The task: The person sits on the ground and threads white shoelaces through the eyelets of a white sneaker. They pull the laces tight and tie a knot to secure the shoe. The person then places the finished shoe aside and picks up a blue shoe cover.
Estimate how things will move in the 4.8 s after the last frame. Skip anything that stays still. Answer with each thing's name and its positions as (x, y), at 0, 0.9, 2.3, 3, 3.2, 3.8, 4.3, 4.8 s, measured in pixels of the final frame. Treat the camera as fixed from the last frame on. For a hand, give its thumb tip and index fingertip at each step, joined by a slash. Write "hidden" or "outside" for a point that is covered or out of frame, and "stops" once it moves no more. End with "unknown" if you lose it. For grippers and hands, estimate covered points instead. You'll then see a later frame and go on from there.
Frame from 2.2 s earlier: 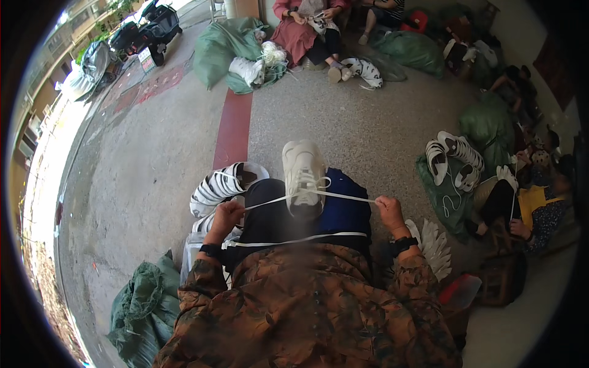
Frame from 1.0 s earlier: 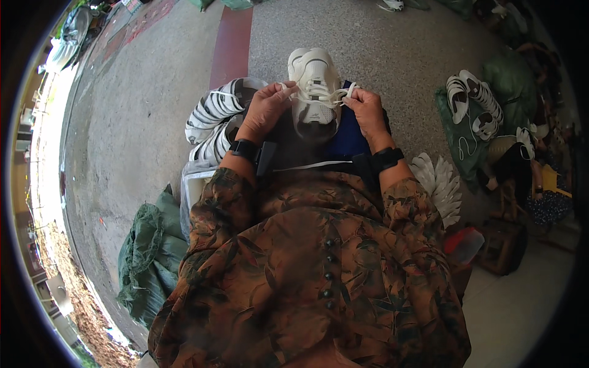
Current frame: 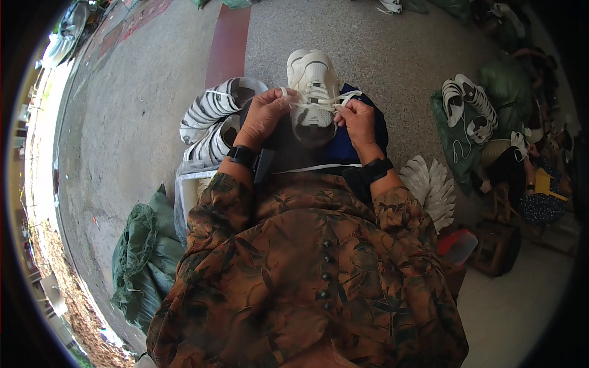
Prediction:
white sneaker upper: (314, 98) (315, 92) (314, 89) (310, 90) (315, 87) (314, 93) (325, 97) (358, 83)
white sneaker upper: hidden hidden hidden hidden hidden hidden (300, 71) (310, 82)
white shoelace: (317, 103) (328, 101) (320, 99) (327, 101) (328, 98) (317, 99) (337, 83) (370, 83)
left hand: (288, 98)/(289, 97) (325, 113)/(318, 119) (296, 106)/(296, 104) (300, 119)/(297, 114) (301, 118)/(301, 113) (289, 116)/(284, 98) (285, 104)/(283, 92) (315, 136)/(317, 128)
right hand: (338, 108)/(339, 114) (331, 117)/(335, 117) (310, 118)/(305, 120) (298, 111)/(295, 108) (301, 107)/(302, 106) (316, 142)/(311, 137) (326, 129)/(331, 118) (345, 121)/(351, 108)

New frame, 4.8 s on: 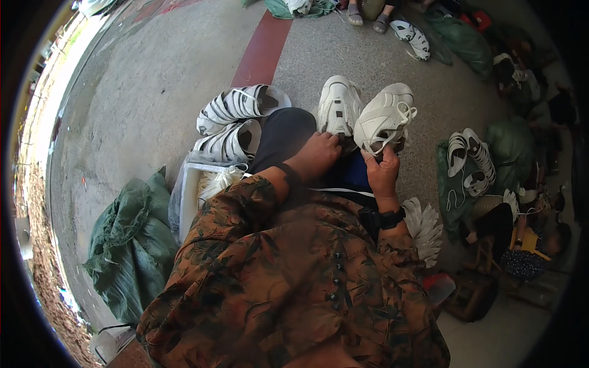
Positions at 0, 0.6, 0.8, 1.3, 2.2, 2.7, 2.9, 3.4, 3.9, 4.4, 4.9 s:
white sneaker upper: (384, 120) (367, 109) (340, 114) hidden hidden hidden hidden hidden hidden hidden hidden
white sneaker upper: (339, 109) (292, 81) (291, 90) (354, 113) (346, 109) (345, 110) (345, 111) (342, 112) (343, 111) (341, 116) (340, 120)
white shoelace: (394, 122) (379, 111) (345, 113) hidden hidden hidden hidden hidden hidden hidden hidden
left hand: (331, 158)/(335, 152) (288, 103)/(282, 95) (288, 111)/(283, 102) (330, 153)/(334, 145) (341, 123)/(345, 110) (327, 128)/(336, 117) (331, 129)/(338, 118) (337, 133)/(339, 121) (331, 130)/(335, 113) (329, 124)/(332, 115) (221, 161)/(222, 160)
right hand: (364, 150)/(372, 141) (359, 150)/(364, 142) (334, 154)/(336, 146) (359, 136)/(358, 129) (349, 131)/(355, 120) (345, 140)/(350, 127) (344, 139)/(351, 125) (348, 144)/(352, 127) (345, 148)/(352, 126) (349, 148)/(354, 128) (377, 149)/(379, 142)

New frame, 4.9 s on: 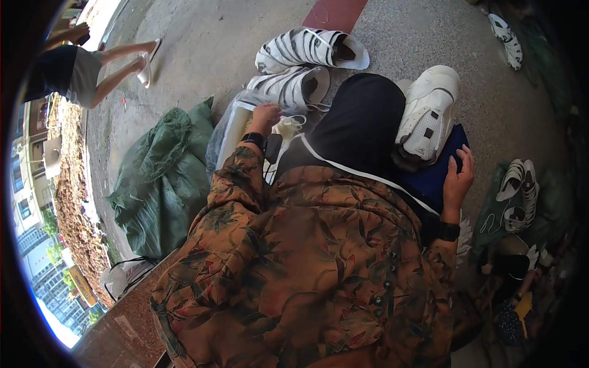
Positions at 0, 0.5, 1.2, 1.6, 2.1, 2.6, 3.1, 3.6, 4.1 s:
white shoelace: (354, 171) (348, 176) (380, 120) (361, 126) (411, 154) (414, 141) (412, 105) (413, 105) (419, 108)
left hand: (278, 107)/(279, 105) (335, 112)/(339, 113) (305, 67)/(306, 77) (249, 90)/(247, 95) (419, 161)/(413, 155) (424, 148)/(425, 144) (412, 108)/(408, 105) (415, 106)/(412, 102) (422, 106)/(418, 105)
right hand: (452, 158)/(457, 151) (403, 191)/(405, 182) (454, 188)/(449, 191) (462, 186)/(459, 191) (429, 170)/(430, 175) (426, 148)/(427, 152) (426, 111)/(436, 112) (427, 110)/(430, 109) (428, 118)/(438, 118)

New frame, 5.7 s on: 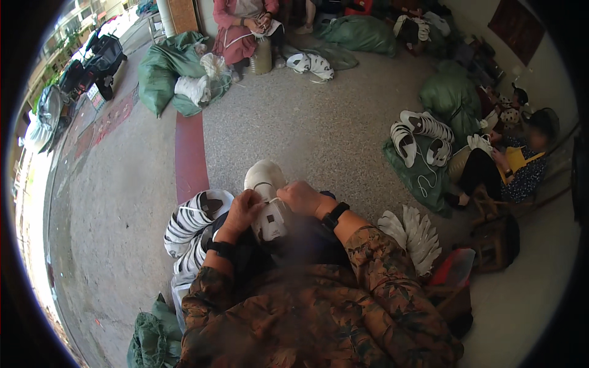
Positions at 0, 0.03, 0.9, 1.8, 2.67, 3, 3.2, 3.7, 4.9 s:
white shoelace: (269, 201) (269, 202) (261, 203) (265, 201) (266, 199) (267, 200) (266, 200) (262, 200) (246, 209)
left hand: (261, 206)/(257, 201) (261, 208)/(257, 203) (230, 221)/(229, 221) (158, 279)/(158, 279) (194, 309)/(192, 312) (210, 310)/(208, 313) (211, 311)/(209, 315) (209, 255)/(209, 254) (275, 217)/(276, 210)
right hand: (280, 200)/(284, 198) (284, 199)/(288, 198) (284, 194)/(282, 195) (452, 197)/(454, 196) (283, 192)/(290, 193) (280, 191)/(286, 191) (278, 194)/(284, 193) (276, 192)/(282, 194) (280, 201)/(279, 201)

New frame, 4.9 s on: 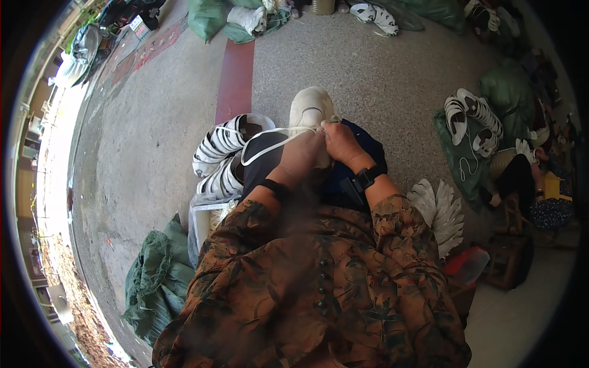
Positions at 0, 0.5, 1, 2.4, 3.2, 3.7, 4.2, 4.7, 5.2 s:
white shoelace: (290, 132) (289, 132) (278, 135) (300, 127) (311, 130) hidden hidden hidden hidden
left hand: (318, 147)/(321, 139) (317, 152)/(319, 146) (316, 140)/(310, 140) (298, 123)/(299, 124) (310, 129)/(303, 126) (312, 138)/(310, 135) (308, 135)/(304, 135) (312, 137)/(311, 136) (306, 136)/(305, 135)
right hand: (327, 132)/(326, 131) (326, 133)/(325, 133) (320, 131)/(321, 132) (313, 139)/(310, 126) (317, 138)/(313, 125) (318, 131)/(317, 128) stops

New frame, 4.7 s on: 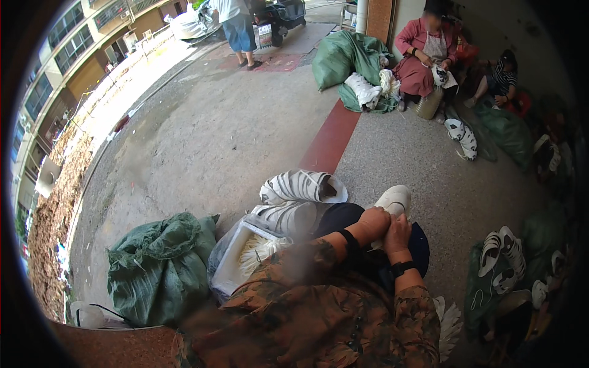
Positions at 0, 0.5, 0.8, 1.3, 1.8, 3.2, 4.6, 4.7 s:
white shoelace: hidden hidden hidden (408, 226) (401, 248) (391, 225) (443, 264) (445, 261)
left hand: (384, 224)/(383, 223) (378, 221)/(378, 220) (379, 220)/(378, 218) (385, 229)/(382, 223) (386, 231)/(385, 229) (390, 226)/(395, 225) (385, 212)/(385, 210) (386, 211)/(385, 210)
right hand: (387, 222)/(390, 220) (387, 222)/(388, 220) (384, 224)/(384, 224) (444, 240)/(442, 248) (425, 244)/(425, 243) (388, 228)/(385, 231) unknown

